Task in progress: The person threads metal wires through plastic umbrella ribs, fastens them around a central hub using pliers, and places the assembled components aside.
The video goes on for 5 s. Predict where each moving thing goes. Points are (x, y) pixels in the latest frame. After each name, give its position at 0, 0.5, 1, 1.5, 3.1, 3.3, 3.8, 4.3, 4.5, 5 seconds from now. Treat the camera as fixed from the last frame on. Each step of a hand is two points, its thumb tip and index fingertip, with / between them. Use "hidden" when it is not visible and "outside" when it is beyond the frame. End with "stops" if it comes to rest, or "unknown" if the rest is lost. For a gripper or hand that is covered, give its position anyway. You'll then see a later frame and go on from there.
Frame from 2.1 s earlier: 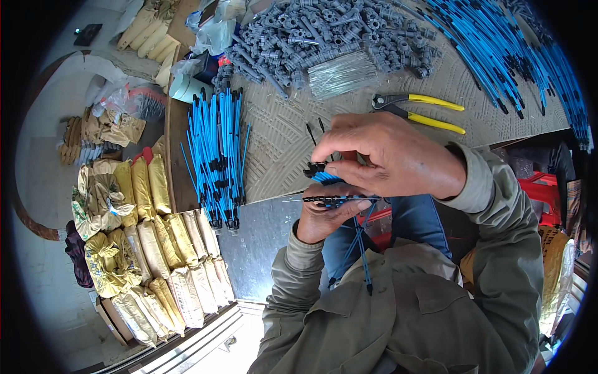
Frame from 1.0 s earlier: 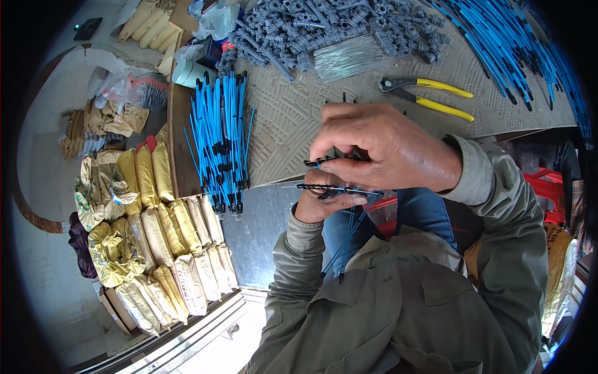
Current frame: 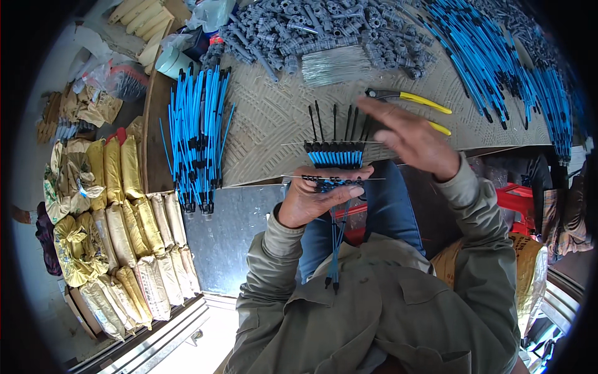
bundle of blue and black umbrella ribs: (335, 164) (342, 185) (348, 202) (343, 192) (346, 189) (345, 191) (341, 196) stops
thin metal wire: hidden hidden hidden hidden hidden (309, 32) (357, 100) (352, 106) stops
left hand: (357, 196)/(364, 175) (345, 217)/(357, 199) (352, 219)/(366, 201) (352, 209)/(362, 186) (323, 188)/(355, 148) unknown
right hand: (375, 144)/(365, 113) (346, 181)/(318, 143) (348, 182)/(316, 157) (345, 179)/(319, 140) (335, 56)/(335, 53) (333, 53)/(333, 54) (379, 109)/(370, 103) (379, 110)/(367, 105) (377, 109)/(367, 105) (375, 104)/(364, 100)

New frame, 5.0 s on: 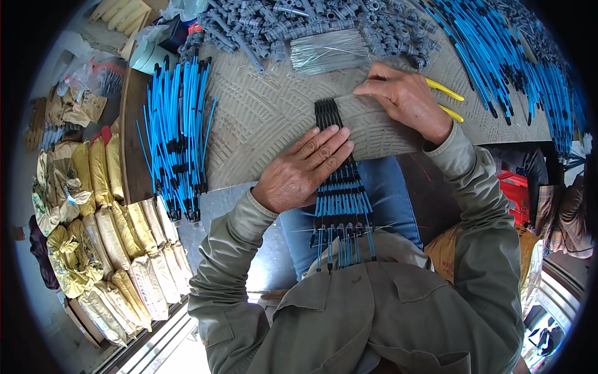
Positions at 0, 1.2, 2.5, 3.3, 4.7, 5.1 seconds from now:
bundle of blue and black umbrella ribs: (341, 197) (345, 197) (345, 189) (347, 221) (431, 191) (399, 203)
thin metal wire: (348, 95) (343, 96) (326, 100) (328, 138) hidden (403, 153)
left hand: (317, 172)/(350, 143) (317, 177)/(352, 143) (338, 200)/(358, 142) (341, 191)/(356, 142) (412, 199)/(415, 169) (382, 214)/(385, 207)
right hand: (374, 92)/(362, 88) (376, 94)/(359, 90) (351, 94)/(346, 87) (342, 218)/(335, 202) (440, 212)/(418, 166) (395, 202)/(383, 190)

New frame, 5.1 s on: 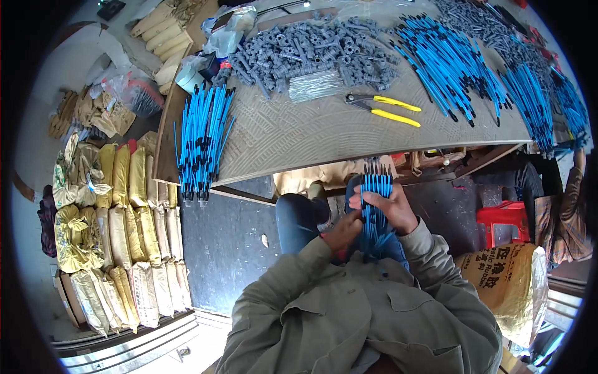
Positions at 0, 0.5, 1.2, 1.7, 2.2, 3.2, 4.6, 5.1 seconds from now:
bundle of blue and black umbrella ribs: (376, 208) (368, 205) (368, 210) (368, 214) (364, 215) (366, 215) (359, 223) (364, 217)
thin metal wire: (377, 165) (366, 180) (369, 186) (371, 187) (368, 189) (370, 194) (346, 203) (341, 209)
gray plastic hub: hidden (269, 86) (282, 98) (336, 179) (337, 183) (344, 187) (332, 197) (332, 202)
left hand: (364, 222)/(367, 217) (261, 95)/(268, 78) (283, 108)/(280, 99) (326, 180)/(334, 169) (326, 188)/(331, 176) (344, 208)/(336, 182) (334, 209)/(329, 188) (333, 214)/(328, 193)
right hand: (366, 198)/(357, 191) (358, 203)/(348, 197) (358, 214)/(351, 204) (357, 217)/(348, 206) (352, 220)/(347, 202) (351, 221)/(350, 207) (349, 226)/(348, 211) (349, 225)/(350, 208)

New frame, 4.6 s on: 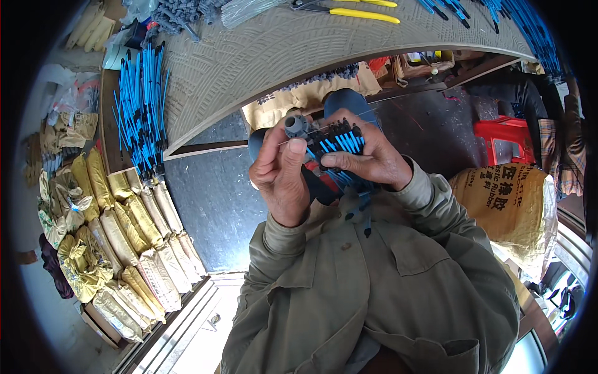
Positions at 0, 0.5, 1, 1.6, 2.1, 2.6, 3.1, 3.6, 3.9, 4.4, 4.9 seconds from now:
bundle of blue and black umbrella ribs: (340, 152) (345, 146) (338, 158) (337, 155) (336, 167) (337, 169) (334, 172) (338, 162) (334, 163) (356, 164) (351, 143)
thin metal wire: (320, 129) (315, 138) (325, 123) (330, 133) (334, 131) (333, 138) (321, 146) (336, 156) (335, 154) (362, 159) (342, 142)
gray plastic hub: (296, 126) (297, 133) (293, 137) (298, 141) (305, 153) (300, 154) (299, 163) (311, 172) (308, 173) (338, 182) (319, 130)
left hand: (301, 143)/(289, 115) (301, 149)/(289, 123) (290, 153)/(292, 123) (296, 157)/(297, 126) (300, 169)/(306, 134) (296, 171)/(299, 139) (290, 172)/(307, 148) (298, 188)/(319, 157) (293, 188)/(313, 158) (321, 198)/(341, 161) (329, 150)/(321, 112)
right hand: (328, 160)/(323, 140) (325, 161)/(322, 136) (321, 162)/(322, 136) (325, 171)/(326, 141) (334, 163)/(327, 135) (330, 167)/(328, 150) (329, 177)/(324, 161) (337, 197)/(333, 162) (327, 196)/(333, 165) (351, 202)/(359, 170) (318, 158)/(346, 141)

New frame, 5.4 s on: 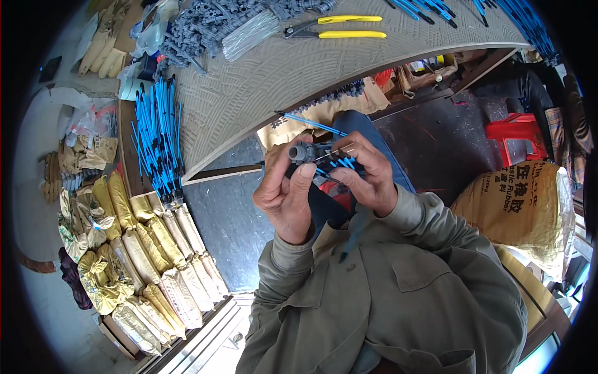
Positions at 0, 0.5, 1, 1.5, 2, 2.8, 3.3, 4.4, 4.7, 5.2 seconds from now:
bundle of blue and black umbrella ribs: (336, 165) (330, 163) (327, 167) (330, 172) (334, 158) (331, 162) (326, 168) (318, 178) (312, 190) (314, 195)
thin metal wire: (331, 154) (318, 134) (321, 145) (324, 158) (317, 140) (305, 115) (301, 144) (294, 173) (293, 195) (293, 199)
gray plastic hub: (301, 152) (294, 150) (297, 154) (301, 164) (287, 147) (283, 131) (276, 148) (280, 188) (276, 210) (280, 214)
left hand: (313, 166)/(300, 141) (302, 163)/(295, 137) (309, 168)/(295, 141) (318, 177)/(302, 148) (307, 153)/(292, 135) (304, 137)/(289, 120) (293, 155)/(285, 138) (295, 199)/(286, 166) (293, 217)/(288, 186) (297, 223)/(288, 191)
right hand: (332, 177)/(333, 158) (328, 167)/(329, 154) (327, 173)/(321, 152) (327, 186)/(314, 158) (349, 186)/(348, 152) (377, 229)/(369, 217) (332, 158)/(324, 136) (330, 189)/(309, 172) (333, 206)/(316, 187) (333, 198)/(321, 195)

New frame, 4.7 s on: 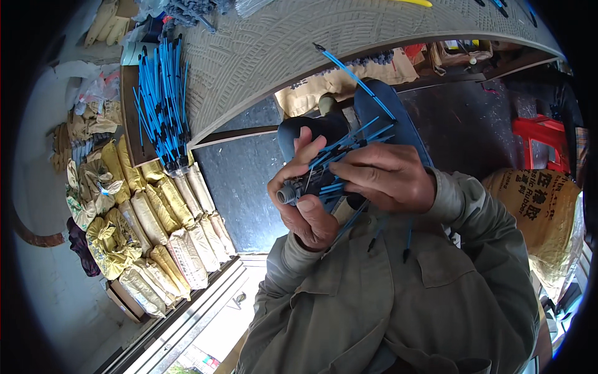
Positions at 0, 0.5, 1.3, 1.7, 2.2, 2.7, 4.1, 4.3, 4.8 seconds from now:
bundle of blue and black umbrella ribs: (332, 171) (334, 177) (373, 183) (376, 184) (272, 224) (283, 206) (266, 194) (259, 190) (265, 203)
thin metal wire: (309, 178) (309, 182) (339, 184) (340, 193) (306, 205) (277, 214) hidden hidden hidden
gray plastic hub: (289, 194) (292, 199) (326, 209) (322, 212) (224, 241) (263, 221) (259, 217) (257, 215) (270, 229)
yellow-handled pliers: (409, 2) (409, 2) (409, 2) (409, 2) (409, 2) outside (231, 192) (246, 180) (302, 205)
left hand: (308, 205)/(304, 165) (312, 212)/(304, 171) (360, 193)/(334, 179) (362, 190)/(332, 186) (258, 218)/(235, 219) (283, 206)/(264, 209) (275, 209)/(253, 202) (271, 206)/(250, 202) (294, 228)/(263, 194)
right hand: (353, 189)/(336, 168) (354, 180)/(341, 176) (376, 193)/(371, 179) (379, 191)/(372, 181) (407, 2)/outside outside (273, 125)/(253, 130) (281, 125)/(269, 126) (359, 212)/(351, 180)

